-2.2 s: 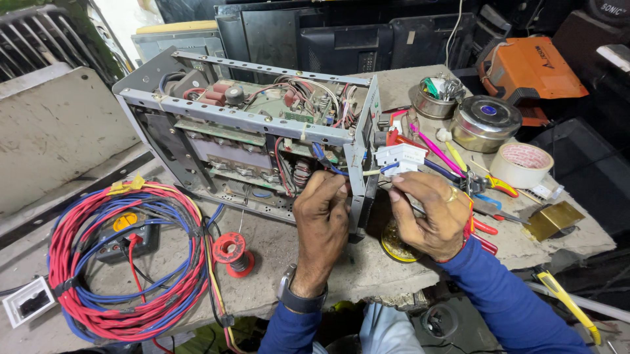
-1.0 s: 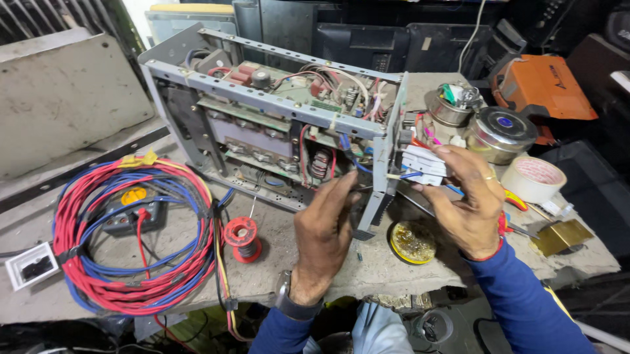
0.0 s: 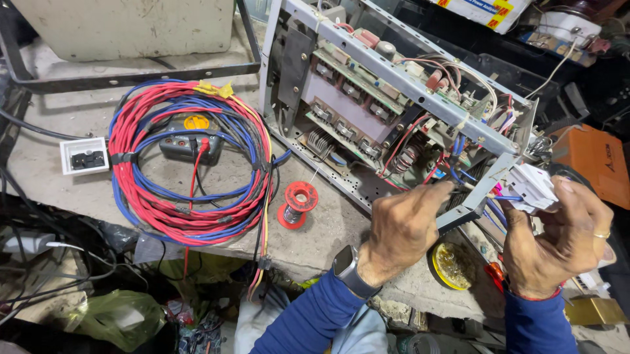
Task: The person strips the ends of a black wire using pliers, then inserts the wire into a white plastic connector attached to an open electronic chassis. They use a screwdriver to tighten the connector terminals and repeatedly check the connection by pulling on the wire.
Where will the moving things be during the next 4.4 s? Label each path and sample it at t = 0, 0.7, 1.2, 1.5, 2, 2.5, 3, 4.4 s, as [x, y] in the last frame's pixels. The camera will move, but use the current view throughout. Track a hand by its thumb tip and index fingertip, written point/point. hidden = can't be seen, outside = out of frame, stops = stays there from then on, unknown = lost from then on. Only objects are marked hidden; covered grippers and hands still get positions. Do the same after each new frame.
left hand: [435, 198]/[448, 181] [462, 181]/[463, 176] [462, 184]/[462, 186] [460, 183]/[460, 180] [455, 182]/[460, 175] [460, 190]/[464, 187] [459, 190]/[462, 184] [462, 190]/[468, 192]
right hand: [522, 207]/[559, 191] [518, 211]/[557, 190] [510, 205]/[546, 189] [510, 208]/[545, 184] [503, 207]/[537, 185] [513, 206]/[535, 179] [521, 212]/[561, 184] [530, 216]/[563, 187]

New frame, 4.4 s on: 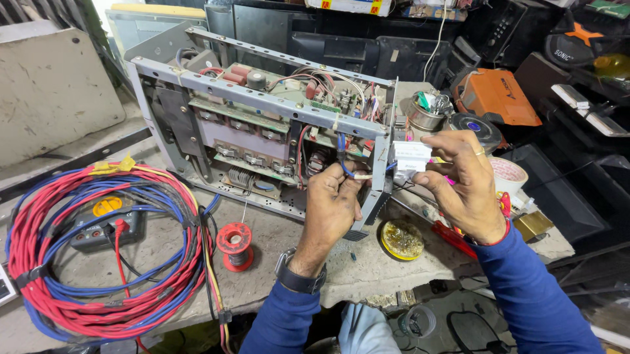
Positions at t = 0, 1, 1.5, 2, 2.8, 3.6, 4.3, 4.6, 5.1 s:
white plastic connector block: [411, 159] [427, 162] [440, 143] stops
thin black wire: [398, 188] [405, 206] [409, 212] [398, 187] [395, 176] [389, 173] [386, 172] [383, 170] [401, 161]
left hand: [362, 174]/[368, 173] [405, 227]/[390, 213] [408, 226]/[408, 218] [365, 190]/[365, 179] [362, 185]/[362, 188] [370, 179]/[377, 183] [366, 177]/[376, 181] [365, 174]/[377, 168] [365, 177]/[377, 177]
right hand: [416, 176]/[428, 143] [427, 171]/[447, 133] [402, 222]/[412, 200] [414, 189]/[416, 176] [408, 183]/[417, 170] [409, 180]/[404, 167] [406, 181]/[400, 167] [400, 187]/[393, 173] [404, 184]/[394, 170]

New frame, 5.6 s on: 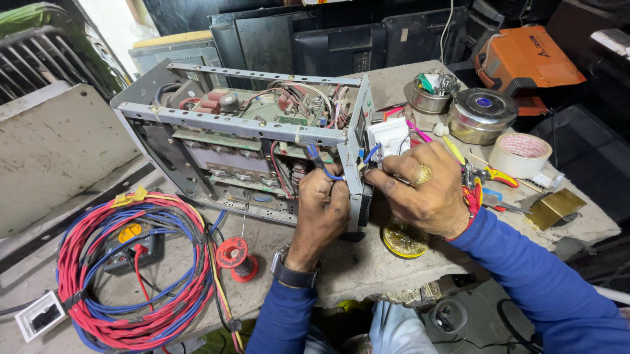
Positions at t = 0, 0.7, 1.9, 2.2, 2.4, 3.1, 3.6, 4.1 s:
white plastic connector block: [389, 138] [389, 138] [389, 138] [389, 138] [389, 138] [389, 138] [389, 138] [392, 160]
thin black wire: [402, 145] [402, 159] [408, 145] [407, 147] [399, 146] [397, 155] [394, 160] [399, 174]
right hand: [387, 184]/[369, 171] [393, 204]/[364, 175] [372, 177]/[370, 171] [379, 180]/[368, 170] [389, 190]/[367, 168] [383, 190]/[374, 178] [384, 194]/[378, 177] [389, 187]/[412, 134]

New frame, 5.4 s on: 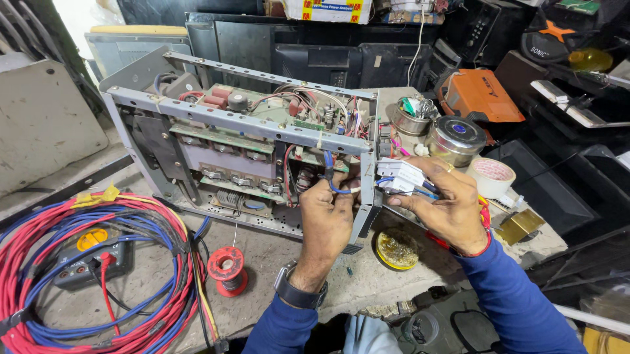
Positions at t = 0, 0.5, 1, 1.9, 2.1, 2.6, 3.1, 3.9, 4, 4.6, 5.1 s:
left hand: [351, 184]/[361, 170] [353, 185]/[364, 176] [360, 185]/[365, 180] [359, 190]/[364, 181] [356, 189]/[362, 182] [353, 186]/[360, 181] [353, 198]/[345, 184] [348, 187]/[334, 173] [350, 189]/[332, 173] [355, 190]/[339, 178] [360, 187]/[347, 181]
right hand: [393, 200]/[405, 162] [393, 201]/[401, 163] [387, 203]/[394, 164] [390, 203]/[394, 163] [391, 202]/[393, 164] [394, 202]/[391, 165] [397, 205]/[395, 163] [394, 197]/[393, 158] [395, 196]/[392, 157] [395, 198]/[391, 153] [394, 202]/[392, 150]

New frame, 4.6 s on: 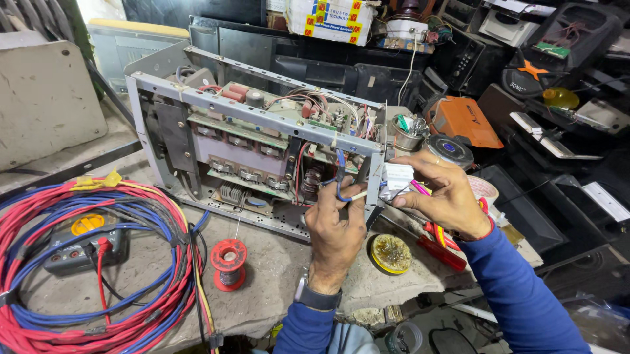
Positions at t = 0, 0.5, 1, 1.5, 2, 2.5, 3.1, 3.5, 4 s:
left hand: [359, 194]/[345, 181] [363, 192]/[351, 186] [364, 196]/[351, 189] [357, 199]/[349, 179] [362, 196]/[340, 180] [355, 204]/[353, 190] [352, 200]/[359, 188] [353, 206]/[353, 187] [387, 215]/[396, 148]
right hand: [394, 204]/[393, 163] [393, 207]/[395, 160] [392, 211]/[393, 168] [395, 214]/[399, 163] [398, 208]/[407, 157] [394, 205]/[399, 153] [394, 208]/[400, 159] [390, 205]/[396, 153] [393, 207]/[405, 156]

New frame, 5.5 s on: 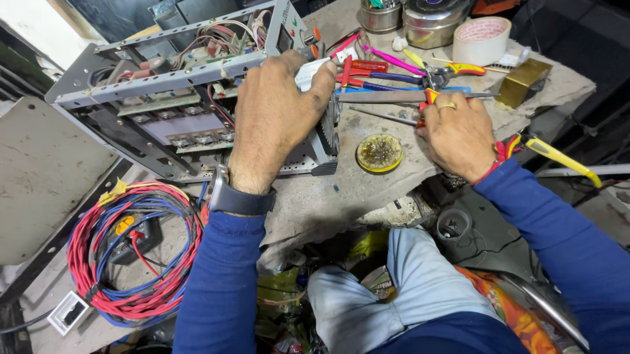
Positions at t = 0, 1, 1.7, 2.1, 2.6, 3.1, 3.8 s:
white plastic connector block: [313, 73] [310, 72] [308, 71] [308, 73] [306, 73] [299, 71] [298, 74]
red-handled screwdriver: [417, 124] [348, 204] [336, 209] [330, 206] [318, 208] stops
left hand: [329, 66]/[309, 66] [322, 71]/[301, 67] [322, 70]/[299, 69] [322, 69]/[300, 76] [320, 69]/[303, 61] [324, 63]/[302, 64] [324, 65]/[295, 69]
right hand: [418, 134]/[433, 116] [350, 213]/[336, 208] [342, 215]/[320, 207] [333, 204]/[312, 204] [317, 184]/[307, 191] [312, 176]/[315, 189] [316, 162]/[311, 172]

